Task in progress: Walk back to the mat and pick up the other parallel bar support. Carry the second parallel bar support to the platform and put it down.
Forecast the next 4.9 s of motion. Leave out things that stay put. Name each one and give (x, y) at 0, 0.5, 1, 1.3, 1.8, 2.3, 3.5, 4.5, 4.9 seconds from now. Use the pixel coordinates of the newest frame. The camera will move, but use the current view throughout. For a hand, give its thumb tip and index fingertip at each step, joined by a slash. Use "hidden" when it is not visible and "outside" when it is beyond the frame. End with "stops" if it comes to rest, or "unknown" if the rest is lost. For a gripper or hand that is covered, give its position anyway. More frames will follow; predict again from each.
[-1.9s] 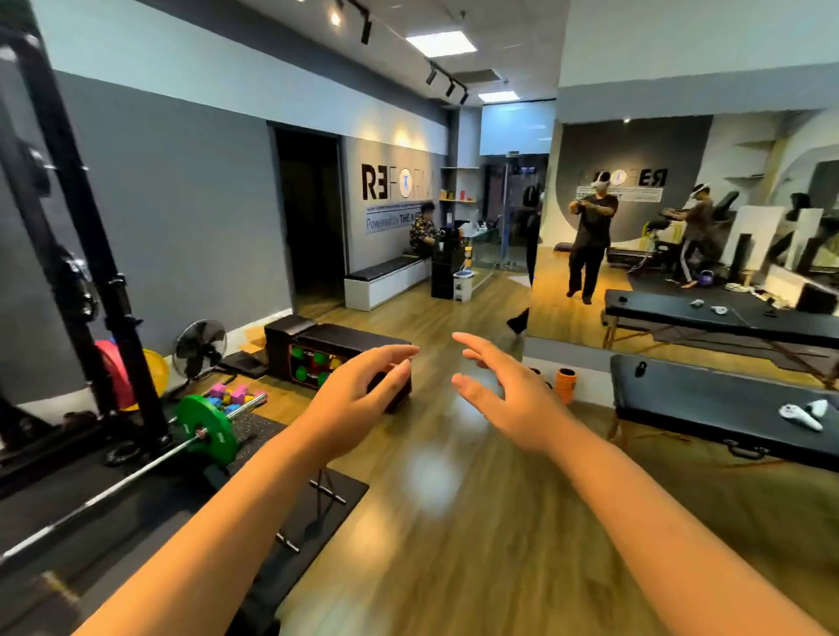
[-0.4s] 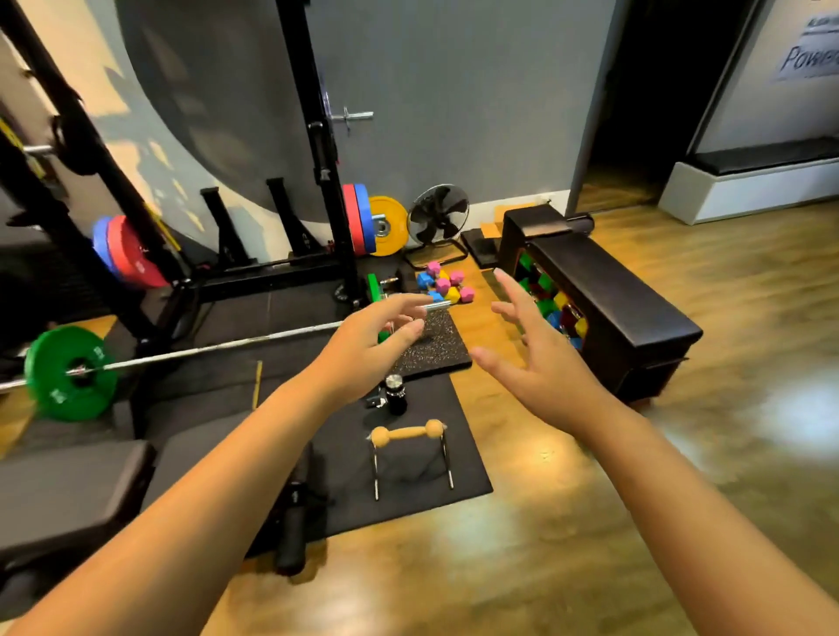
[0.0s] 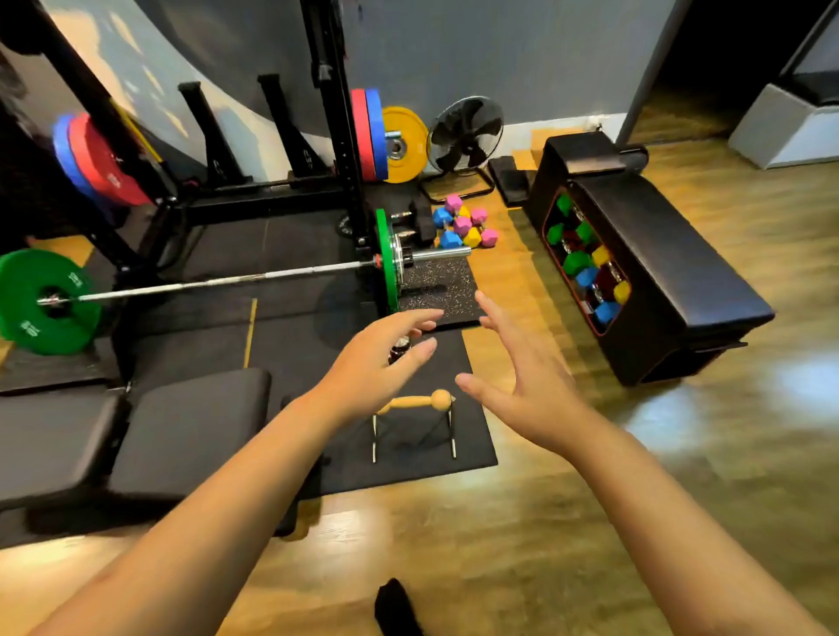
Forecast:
wooden-handled parallel bar support with metal legs: (412, 401) (412, 401) (412, 401) (412, 401) (412, 401) (410, 407) (404, 377) (368, 55) outside
left hand: (430, 337)/(440, 308) (420, 354)/(423, 338) (424, 394)/(418, 374) (420, 416)/(414, 399) (388, 427)/(372, 423) (386, 428)/(378, 427) (373, 421)/(367, 428) (305, 145)/(283, 172) outside
right hand: (458, 370)/(478, 289) (441, 370)/(445, 326) (435, 408)/(442, 372) (431, 421)/(449, 391) (437, 426)/(454, 410) (435, 428)/(444, 420) (441, 414)/(449, 413) (438, 140)/(463, 152) outside

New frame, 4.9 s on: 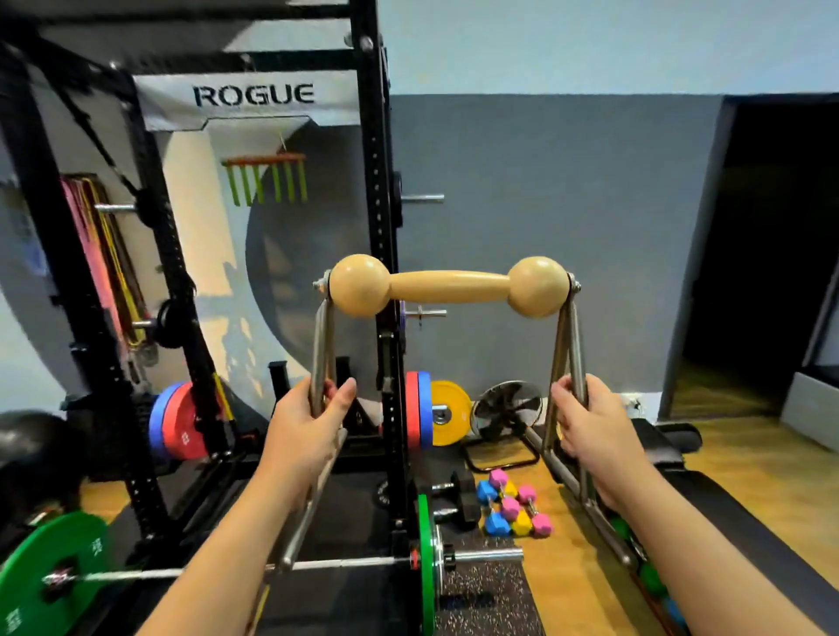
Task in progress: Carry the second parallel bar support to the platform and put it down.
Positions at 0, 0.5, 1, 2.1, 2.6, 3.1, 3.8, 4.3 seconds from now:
wooden-handled parallel bar support with metal legs: (448, 286) (448, 164) (375, 171) hidden hidden hidden hidden hidden
left hand: (348, 384)/(335, 405) (316, 289)/(305, 322) (219, 299)/(225, 346) unknown
right hand: (555, 385)/(554, 401) (583, 287)/(573, 304) (512, 287)/(502, 306) unknown

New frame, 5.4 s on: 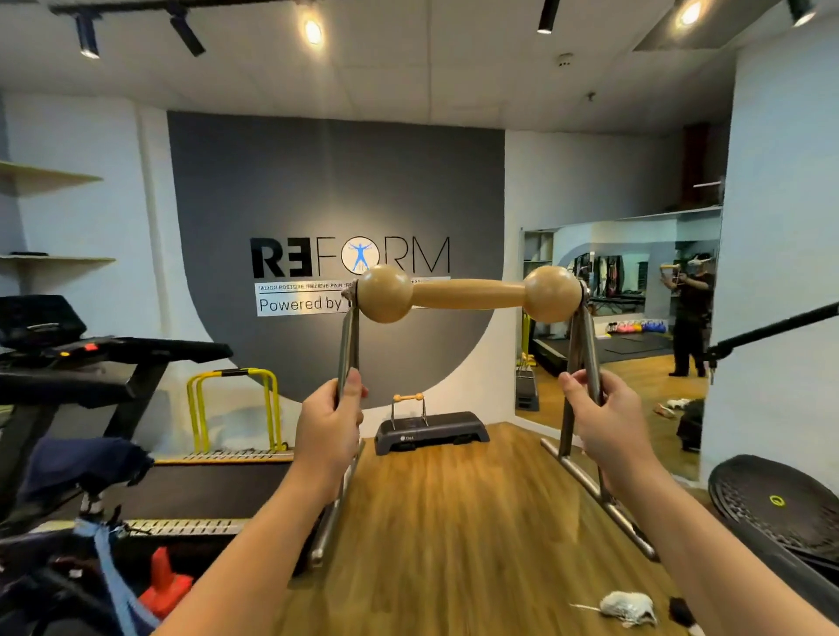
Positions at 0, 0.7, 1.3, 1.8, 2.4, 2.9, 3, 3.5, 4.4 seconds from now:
wooden-handled parallel bar support with metal legs: (468, 294) (490, 273) (478, 274) (472, 278) (466, 277) (464, 285) (464, 287) (460, 300) (457, 341)
left hand: (351, 367)/(367, 394) (441, 312)/(444, 324) (441, 299)/(445, 307) (443, 299)/(446, 306) (446, 291)/(444, 300) (448, 299)/(445, 306) (448, 301)/(446, 307) (444, 311)/(444, 318) (441, 346)/(442, 352)
right hand: (563, 376)/(562, 386) (536, 309)/(536, 315) (509, 300)/(511, 303) (495, 297)/(496, 301) (485, 291)/(486, 295) (481, 298)/(482, 302) (481, 299)/(482, 303) (474, 309)/(475, 313) (470, 348)/(471, 348)

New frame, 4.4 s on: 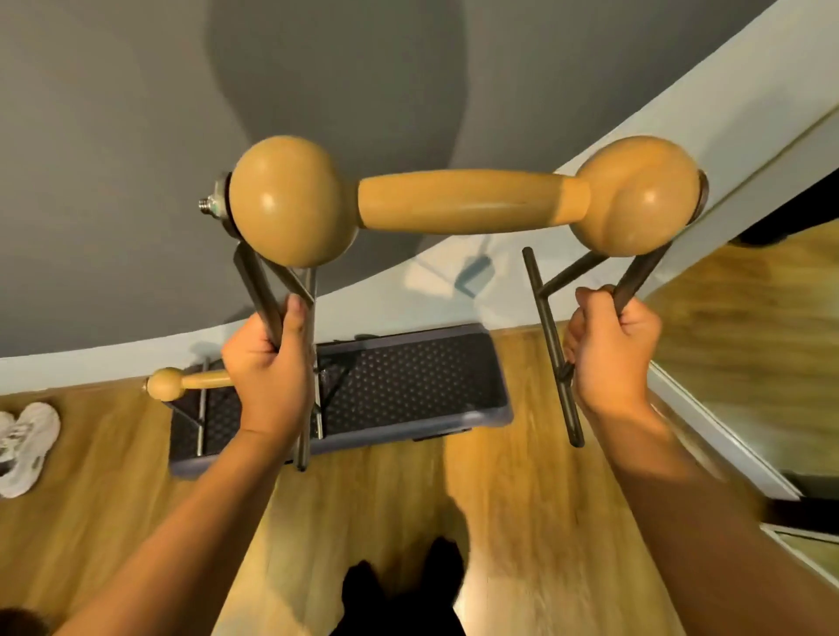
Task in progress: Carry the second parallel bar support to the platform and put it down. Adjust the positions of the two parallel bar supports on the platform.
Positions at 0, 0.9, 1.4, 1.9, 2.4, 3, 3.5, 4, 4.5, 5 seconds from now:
wooden-handled parallel bar support with metal legs: (469, 202) (436, 330) (423, 332) (421, 337) (419, 345) (417, 344) (414, 351) (406, 356) stops
left hand: (288, 290)/(294, 345) (360, 369)/(358, 392) (361, 374)/(356, 389) (360, 375)/(356, 388) (360, 379)/(353, 392) (360, 377)/(354, 396) (357, 390)/(347, 379) (324, 389)/(323, 377) (267, 381)/(261, 347) (247, 391)/(237, 347)
right hand: (582, 291)/(588, 326) (477, 363)/(478, 375) (463, 357)/(464, 368) (462, 359)/(459, 373) (463, 363)/(459, 378) (458, 364)/(456, 376) (450, 385)/(460, 376) (412, 389)/(425, 364) (375, 372)/(382, 324) (368, 388)/(376, 341)

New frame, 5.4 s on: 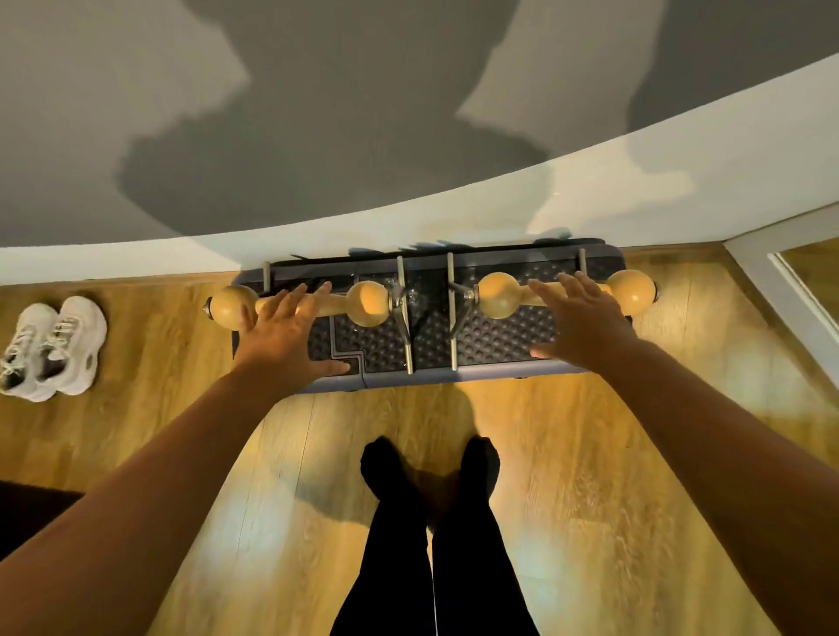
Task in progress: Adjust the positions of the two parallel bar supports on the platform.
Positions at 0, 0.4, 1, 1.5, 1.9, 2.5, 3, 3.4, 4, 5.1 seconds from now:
wooden-handled parallel bar support with metal legs: (557, 294) (557, 294) (564, 295) (556, 303) (555, 309) (538, 308) (536, 303) stops
wooden-handled parallel bar support with metal legs: (302, 306) (302, 306) (300, 306) (319, 304) (333, 313) (333, 310) stops
left hand: (349, 361)/(323, 280) (335, 340)/(328, 284) (331, 329)/(321, 319) (350, 328)/(338, 318) (361, 334)/(355, 325) (366, 332)/(352, 321) (367, 328)/(353, 318) (365, 331)/(351, 320) (363, 331)/(352, 318) (367, 325)/(355, 313)
right hand: (530, 352)/(534, 278) (535, 336)/(537, 276) (553, 310)/(544, 307) (544, 313)/(537, 310) (538, 320)/(532, 314) (523, 320)/(518, 311) (524, 316)/(519, 308) (522, 314)/(518, 308) (523, 310)/(517, 305) (519, 310)/(513, 303)

